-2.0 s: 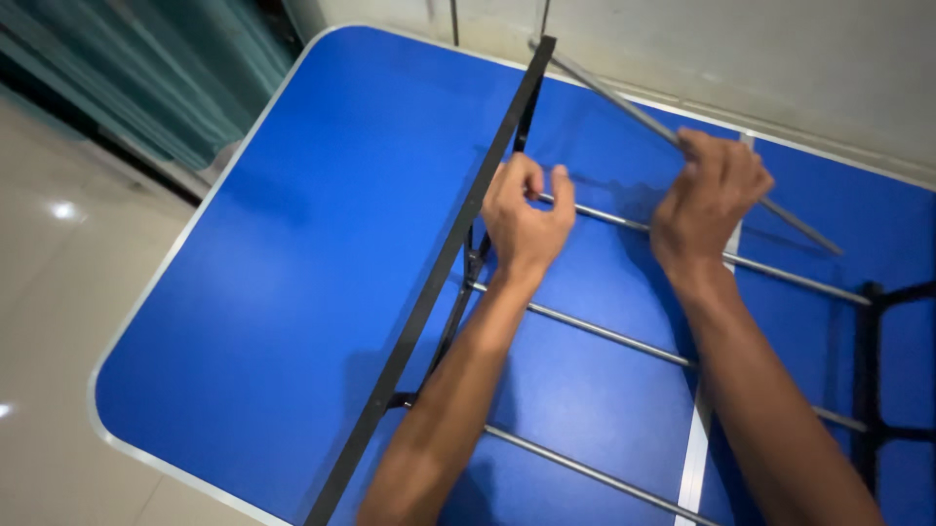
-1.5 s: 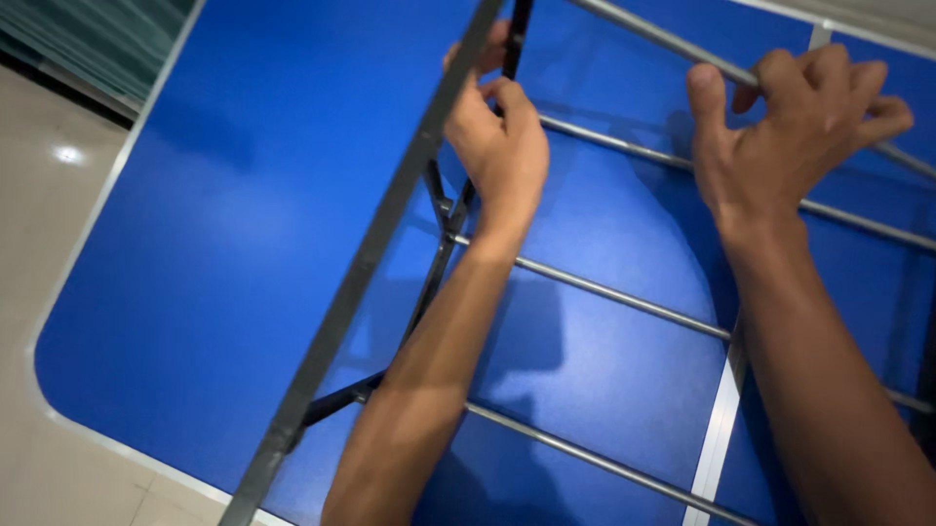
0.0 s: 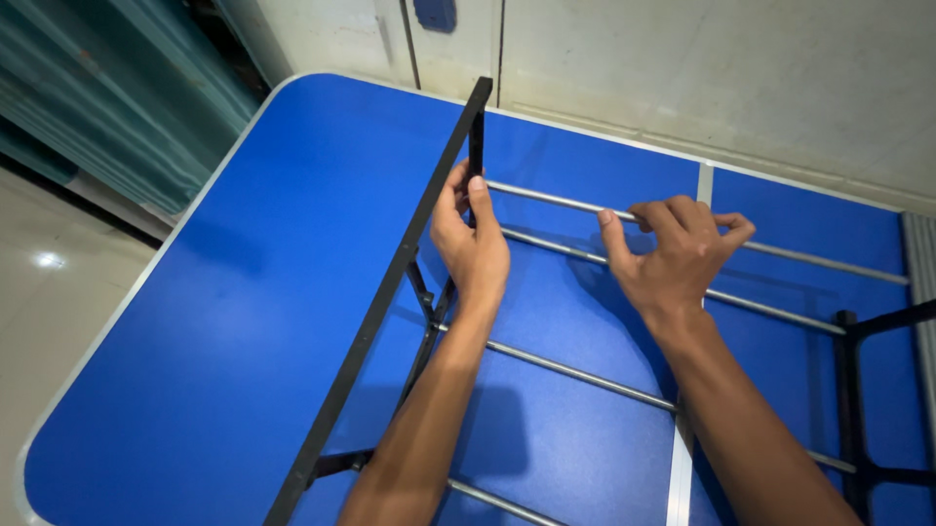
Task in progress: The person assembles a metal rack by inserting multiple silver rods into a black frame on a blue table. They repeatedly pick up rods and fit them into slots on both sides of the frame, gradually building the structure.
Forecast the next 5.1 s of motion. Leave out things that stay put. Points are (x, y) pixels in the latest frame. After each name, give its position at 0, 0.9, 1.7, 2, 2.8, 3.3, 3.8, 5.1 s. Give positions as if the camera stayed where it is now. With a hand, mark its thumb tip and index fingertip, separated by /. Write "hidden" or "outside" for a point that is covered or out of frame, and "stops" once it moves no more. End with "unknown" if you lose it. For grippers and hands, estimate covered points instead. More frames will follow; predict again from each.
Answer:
silver metal rod: (690, 231) (700, 241) (702, 234) (702, 235) (696, 238) (692, 224) (650, 204) (672, 199)
left hand: (476, 179)/(473, 161) (480, 183)/(473, 163) (480, 192)/(477, 163) (483, 196)/(478, 163) (502, 185)/(484, 152) (561, 198)/(524, 182) (829, 275)/(867, 250) (837, 265)/(884, 244)
right hand: (604, 212)/(633, 226) (618, 219)/(619, 208) (605, 209)/(606, 205) (604, 209)/(603, 204) (720, 238)/(745, 221) (851, 299)/(920, 301) (867, 318)/(890, 288) (867, 295)/outside

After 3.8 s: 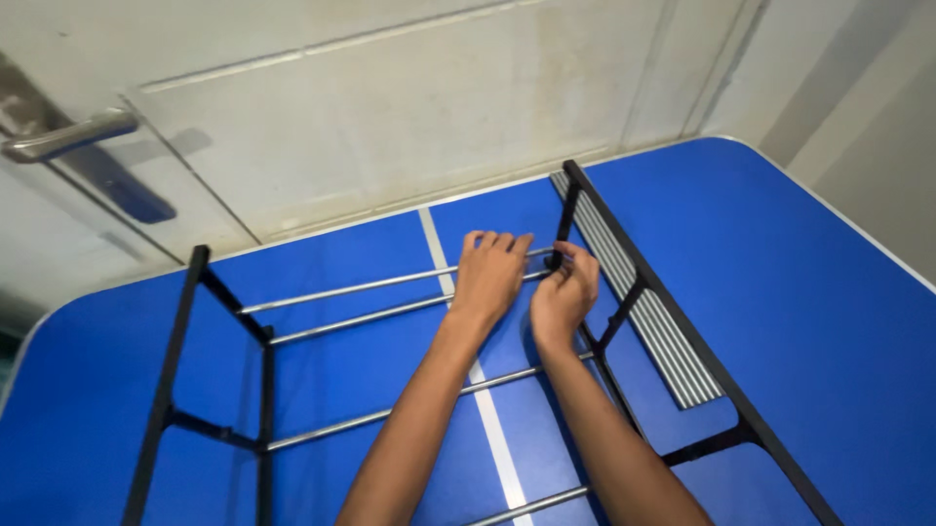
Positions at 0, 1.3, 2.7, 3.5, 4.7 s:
silver metal rod: (398, 279) (410, 266) (383, 259) stops
left hand: (524, 259)/(530, 233) (524, 250)/(534, 225) (535, 247)/(533, 220) (843, 375)/(856, 328) (751, 320)/(730, 290)
right hand: (564, 271)/(558, 247) (553, 258)/(586, 226) (552, 289)/(595, 222) outside (714, 311)/(711, 291)

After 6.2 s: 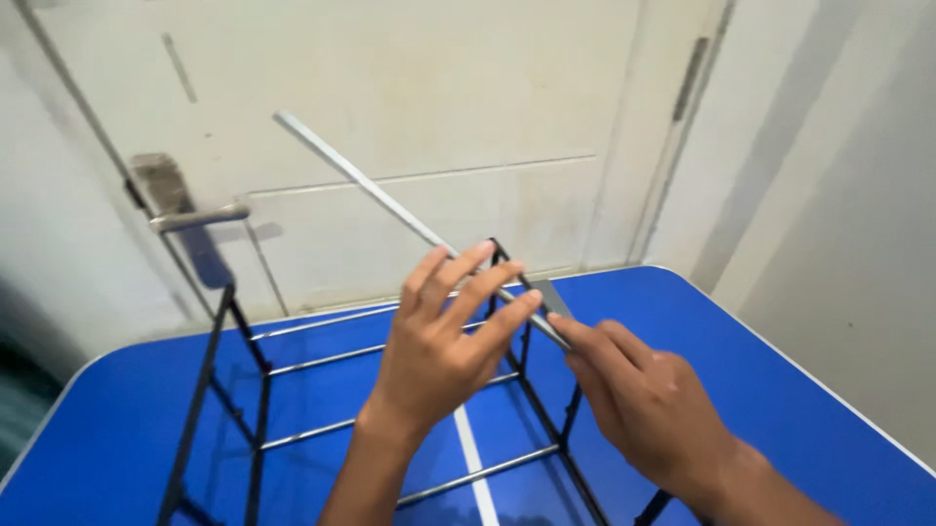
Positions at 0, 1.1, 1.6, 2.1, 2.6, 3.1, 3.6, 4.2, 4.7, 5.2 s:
silver metal rod: (468, 269) (295, 320) (362, 350) (351, 358) (376, 367) (355, 424) (358, 440) (348, 433) stops
left hand: (507, 318)/(534, 296) (314, 345)/(330, 325) (313, 355)/(297, 340) (333, 360)/(314, 342) (259, 441)/(218, 443) (218, 498)/(211, 467) (207, 500)/(223, 492) (171, 522)/(217, 493) stops
right hand: (573, 364)/(557, 319) (378, 352)/(383, 338) (414, 371)/(413, 362) (341, 372)/(331, 351) (327, 370)/(336, 367) (297, 443)/(300, 437) (292, 466)/(290, 455) stops

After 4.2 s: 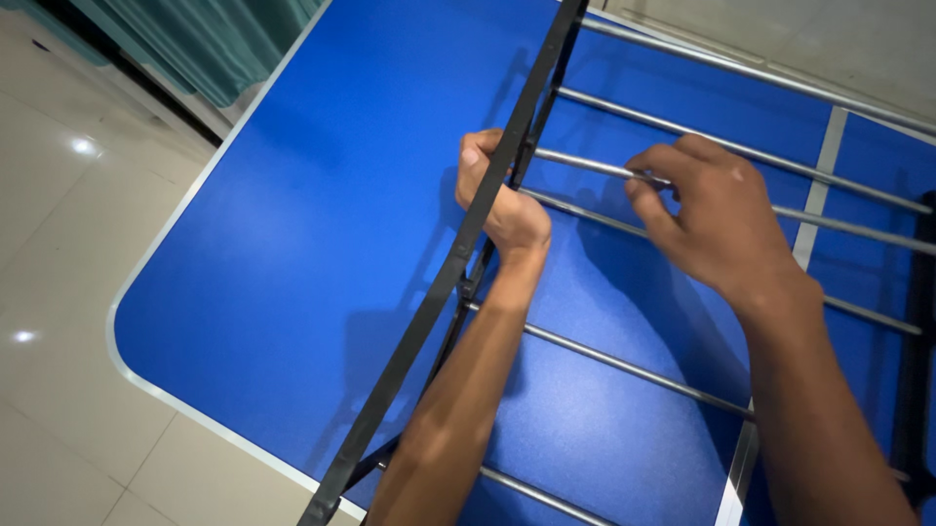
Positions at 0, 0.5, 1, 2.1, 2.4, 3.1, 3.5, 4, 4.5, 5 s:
silver metal rod: (739, 202) (736, 202) (737, 199) (740, 206) (741, 211) (754, 231) (833, 222) (833, 222) (826, 179) (765, 184)
left hand: (467, 150)/(514, 144) (469, 145)/(515, 142) (472, 143)/(515, 139) (479, 142)/(526, 141) (484, 143)/(525, 139) (550, 156)/(524, 133) (648, 180)/(649, 174) outside outside outside
right hand: (630, 186)/(634, 171) (629, 183)/(634, 168) (629, 179)/(631, 164) (624, 181)/(633, 168) (622, 182)/(630, 168) (617, 201)/(633, 164) (711, 186)/(754, 127) outside outside outside

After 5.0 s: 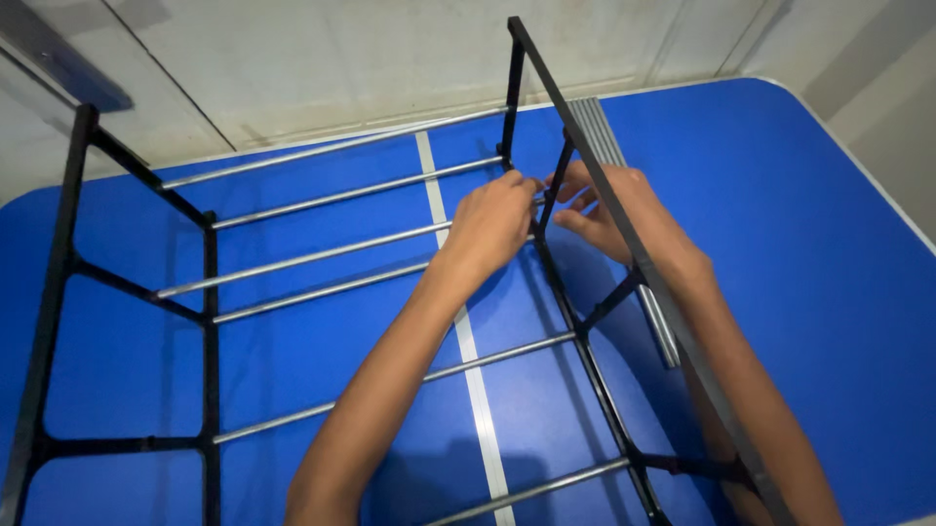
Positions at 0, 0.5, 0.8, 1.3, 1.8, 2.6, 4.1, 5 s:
left hand: (529, 203)/(537, 185) (528, 206)/(535, 193) (523, 208)/(537, 194) (534, 206)/(535, 195) (551, 196)/(537, 196) (543, 209)/(537, 190) (545, 207)/(534, 189) (535, 203)/(526, 195)
right hand: (557, 217)/(553, 181) (557, 201)/(563, 180) (557, 197)/(558, 175) (556, 195)/(555, 176) (557, 194)/(552, 174) (560, 202)/(559, 172) (554, 207)/(554, 171) (584, 195)/(572, 191)

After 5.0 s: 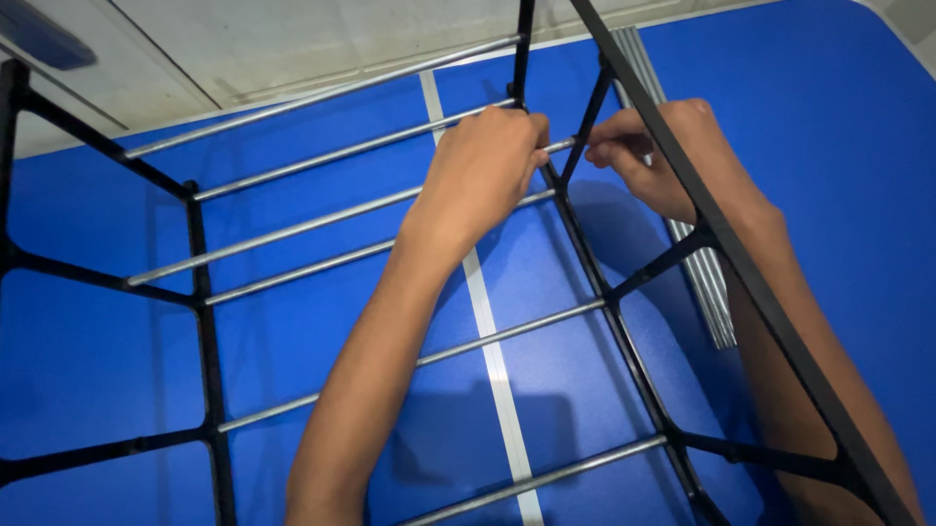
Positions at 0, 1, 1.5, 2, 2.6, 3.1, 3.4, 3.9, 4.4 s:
silver metal rod: (355, 210) (349, 182) stops
silver metal rod: hidden hidden hidden (703, 157) (721, 121) (757, 56) (603, 231) (395, 272) (383, 281)
left hand: (547, 156)/(536, 147) (552, 122)/(558, 77) (848, 193)/(787, 164) (880, 179)/(787, 178) (864, 195)/(828, 149) (835, 176)/(900, 116) (649, 336)/(687, 294) (437, 302)/(451, 289) (463, 292)/(453, 271)
right hand: (605, 144)/(591, 139) (653, 110)/(634, 81) (758, 185)/(764, 145) (731, 221)/(730, 184) (740, 208)/(744, 193) (822, 271)/(818, 210) (722, 448)/(716, 338) (536, 349)/(499, 297) (500, 290)/(479, 264)

